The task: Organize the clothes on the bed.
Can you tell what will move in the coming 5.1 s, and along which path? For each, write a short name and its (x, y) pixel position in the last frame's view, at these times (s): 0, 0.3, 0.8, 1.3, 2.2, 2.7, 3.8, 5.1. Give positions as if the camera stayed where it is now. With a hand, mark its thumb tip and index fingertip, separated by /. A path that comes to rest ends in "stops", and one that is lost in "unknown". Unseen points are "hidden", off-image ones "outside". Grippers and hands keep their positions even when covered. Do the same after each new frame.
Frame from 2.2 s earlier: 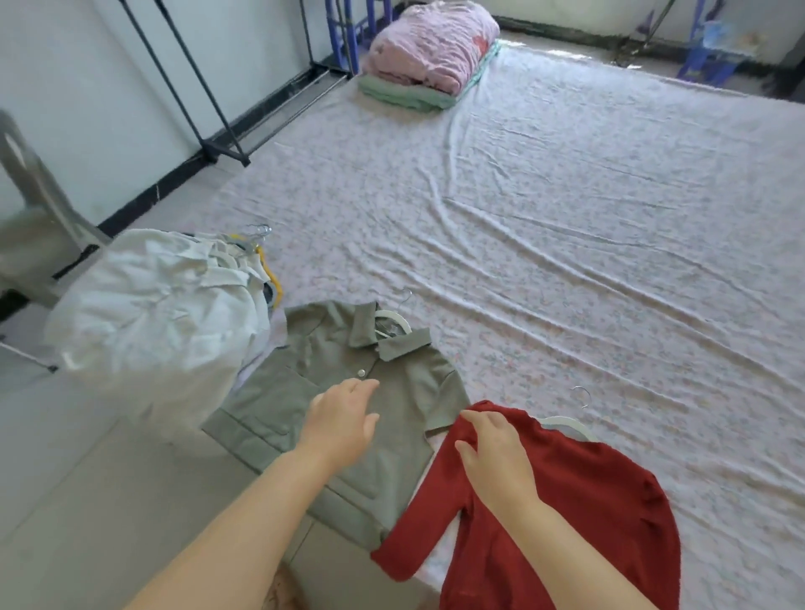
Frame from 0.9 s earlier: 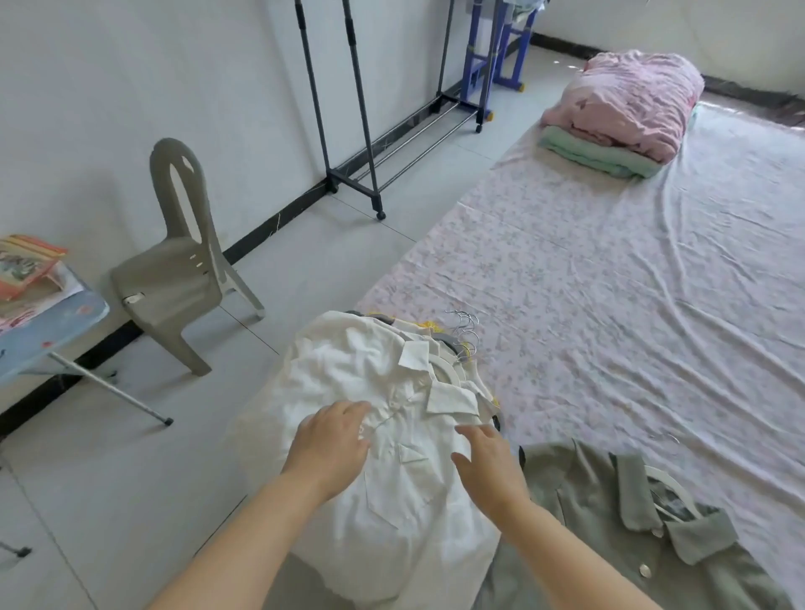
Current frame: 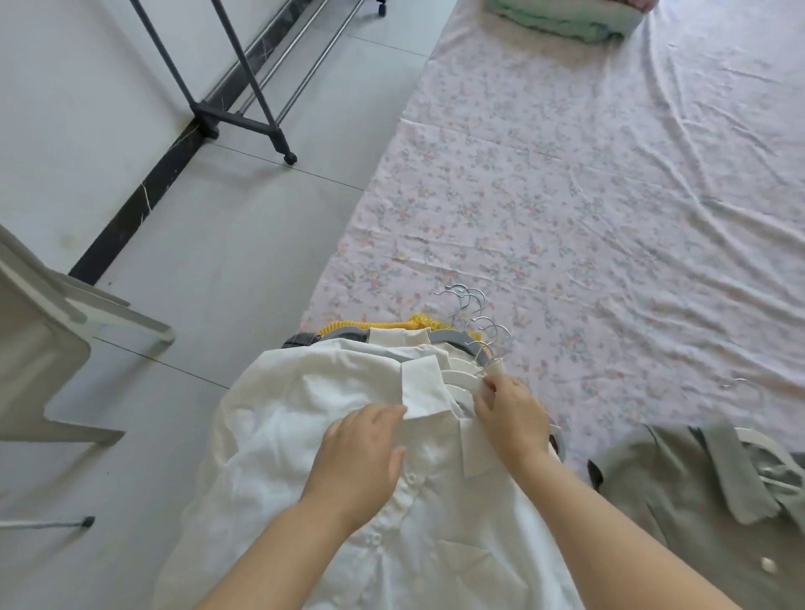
plain white collared shirt on hanger: (384, 503) (408, 549) outside hidden hidden hidden outside outside
left hand: (404, 429)/(407, 386) (455, 424)/(458, 356) outside unknown
right hand: (487, 384)/(489, 380) (509, 448)/(515, 439) outside unknown

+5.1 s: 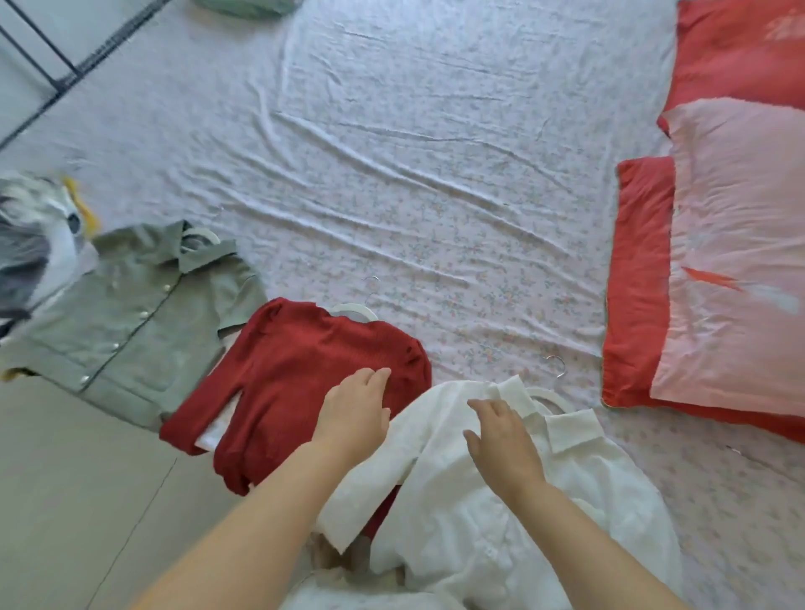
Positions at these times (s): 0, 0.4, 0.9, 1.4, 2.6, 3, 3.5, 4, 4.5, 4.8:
heather gray T-shirt on hanger: (19, 264) (19, 264) (19, 264) (19, 264) (19, 264) (19, 264) outside outside outside outside
left hand: (389, 398)/(386, 356) (154, 422)/(143, 383) outside outside outside outside outside outside outside outside
right hand: (465, 422)/(468, 390) (274, 411)/(279, 374) outside outside outside (33, 207)/(40, 209) outside outside outside outside

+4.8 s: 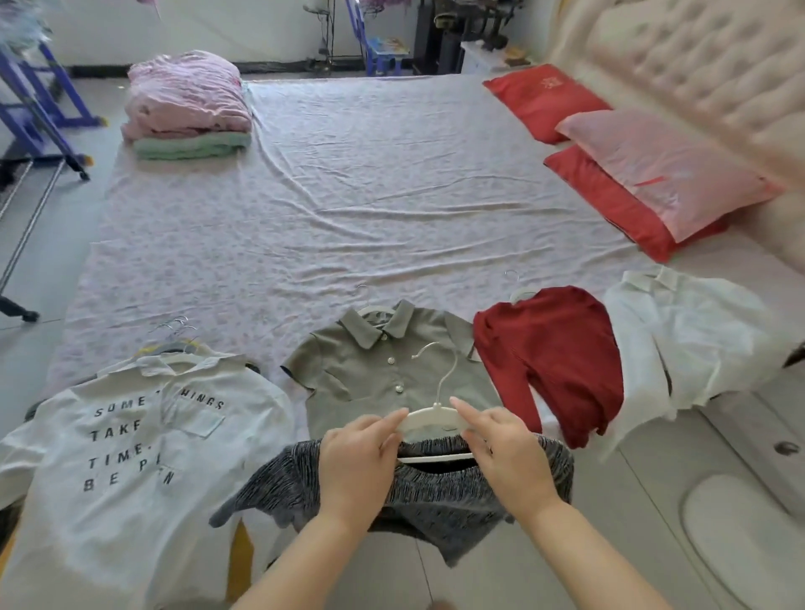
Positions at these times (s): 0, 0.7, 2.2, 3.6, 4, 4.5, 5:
heather gray T-shirt on hanger: (428, 503) (417, 404) (405, 380) stops
white shirt with black lettering on hanger: (138, 465) (138, 465) (138, 465) (183, 454) (151, 447) (132, 481) (264, 593)
left hand: (395, 434)/(407, 408) (389, 310)/(392, 297) (273, 343)/(265, 333) (100, 411)/(106, 394) (77, 366)/(83, 341) (81, 399)/(83, 386) (252, 513)/(258, 502)
right hand: (462, 429)/(449, 392) (436, 308)/(422, 288) (337, 332)/(331, 320) (198, 359)/(197, 355) (163, 374)/(154, 366) (132, 405)/(123, 382) (312, 550)/(318, 508)

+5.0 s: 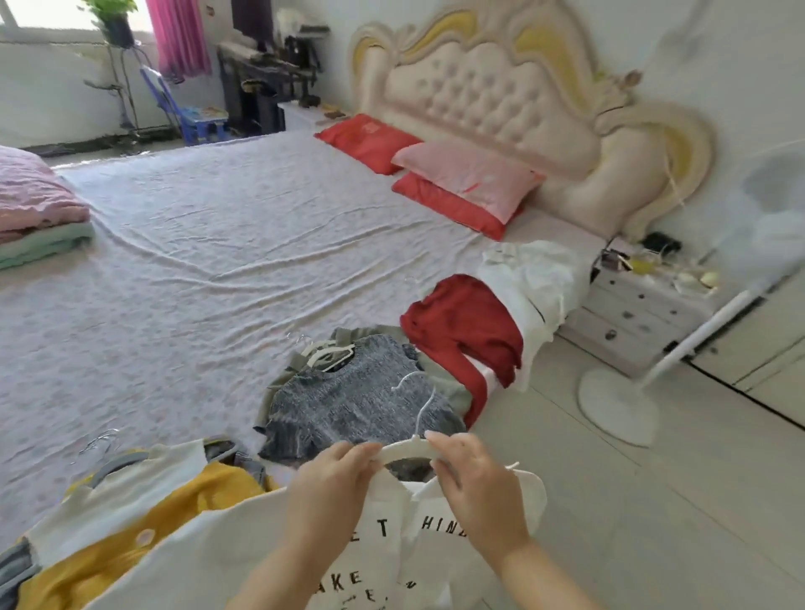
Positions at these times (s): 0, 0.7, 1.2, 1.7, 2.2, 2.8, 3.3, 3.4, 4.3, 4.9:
white shirt with black lettering on hanger: (390, 553) (683, 467) (662, 355) (643, 291) (598, 257) (556, 248) (528, 268) (527, 272) (520, 287) (520, 287)
left hand: (377, 472)/(381, 458) (654, 385)/(653, 369) (652, 294)/(655, 284) (630, 248)/(630, 240) (590, 224)/(587, 218) (542, 209)/(540, 203) (510, 228)/(501, 223) (509, 232)/(500, 227) (512, 269)/(495, 271) (528, 394)/(505, 403)
right hand: (430, 471)/(424, 437) (704, 395)/(696, 373) (688, 301)/(679, 287) (658, 244)/(650, 235) (613, 216)/(605, 210) (559, 201)/(553, 195) (522, 222)/(512, 220) (522, 229)/(513, 230) (506, 250)/(490, 249) (498, 344)/(476, 349)

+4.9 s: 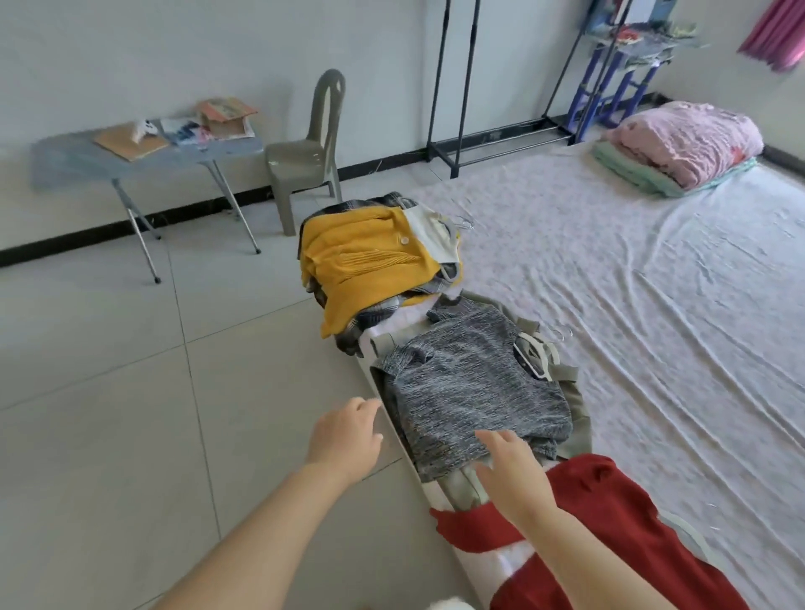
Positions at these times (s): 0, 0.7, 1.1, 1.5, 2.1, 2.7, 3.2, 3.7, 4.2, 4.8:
yellow and white buttoned top on hanger: (371, 258) (371, 258) (371, 258) (371, 258) (390, 278) (392, 251) (365, 209) (323, 206) (289, 278) (323, 487)
left hand: (379, 423)/(379, 390) (323, 238)/(323, 221) (322, 183)/(329, 172) (353, 167)/(364, 161) (406, 192)/(415, 188) (416, 185)/(426, 181) (395, 154)/(405, 152) (335, 158)/(344, 144) (315, 225)/(325, 218) (388, 415)/(424, 424)
right hand: (476, 454)/(474, 421) (386, 266)/(388, 254) (377, 221)/(388, 215) (395, 210)/(404, 209) (448, 223)/(453, 227) (447, 211)/(452, 209) (395, 160)/(400, 150) (340, 169)/(354, 155) (302, 249)/(327, 233) (389, 512)/(426, 497)

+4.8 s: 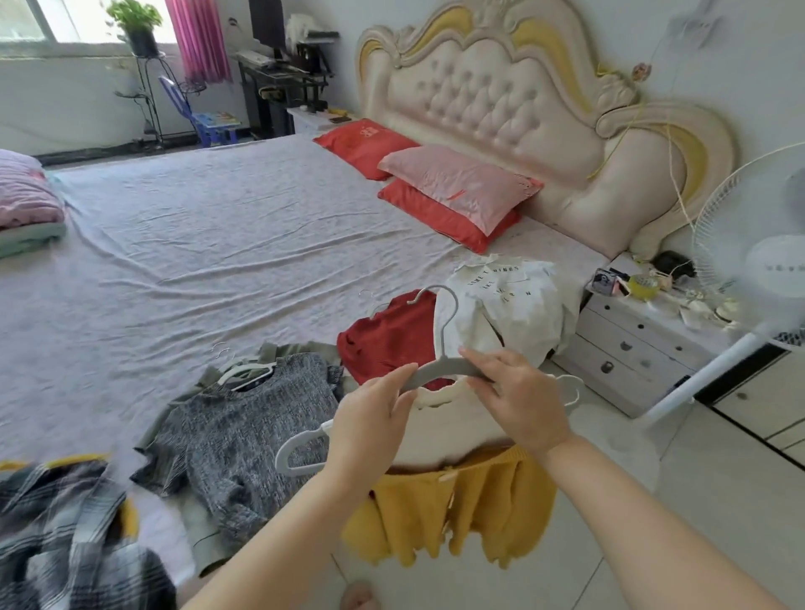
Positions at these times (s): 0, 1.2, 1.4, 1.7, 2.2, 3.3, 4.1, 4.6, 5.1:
yellow and white buttoned top on hanger: (447, 478) (471, 293) (451, 294) (433, 300) (420, 323) (402, 303) hidden hidden hidden
left hand: (411, 386)/(415, 356) (433, 249)/(430, 237) (413, 249)/(410, 238) (388, 257)/(386, 251) (370, 288)/(362, 283) (308, 327)/(280, 328) outside outside outside
right hand: (469, 380)/(462, 346) (461, 240)/(452, 226) (438, 242)/(429, 231) (412, 249)/(402, 242) (393, 281)/(384, 279) (347, 298)/(328, 297) (129, 515)/(98, 514) outside outside

